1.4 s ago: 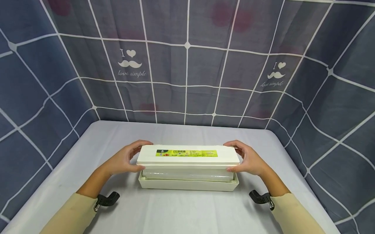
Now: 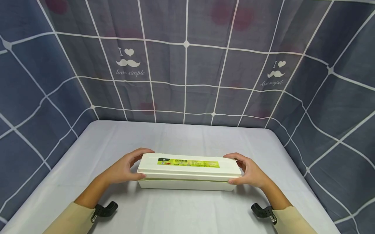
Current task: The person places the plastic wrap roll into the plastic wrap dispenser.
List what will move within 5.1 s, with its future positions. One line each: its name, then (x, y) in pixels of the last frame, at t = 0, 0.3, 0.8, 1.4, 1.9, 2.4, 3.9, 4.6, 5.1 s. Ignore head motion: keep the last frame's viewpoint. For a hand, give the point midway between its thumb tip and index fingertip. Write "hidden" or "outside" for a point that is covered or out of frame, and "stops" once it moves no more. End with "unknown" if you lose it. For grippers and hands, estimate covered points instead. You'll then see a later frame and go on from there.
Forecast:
left hand: (147, 166) (147, 167) (147, 168) (146, 169) stops

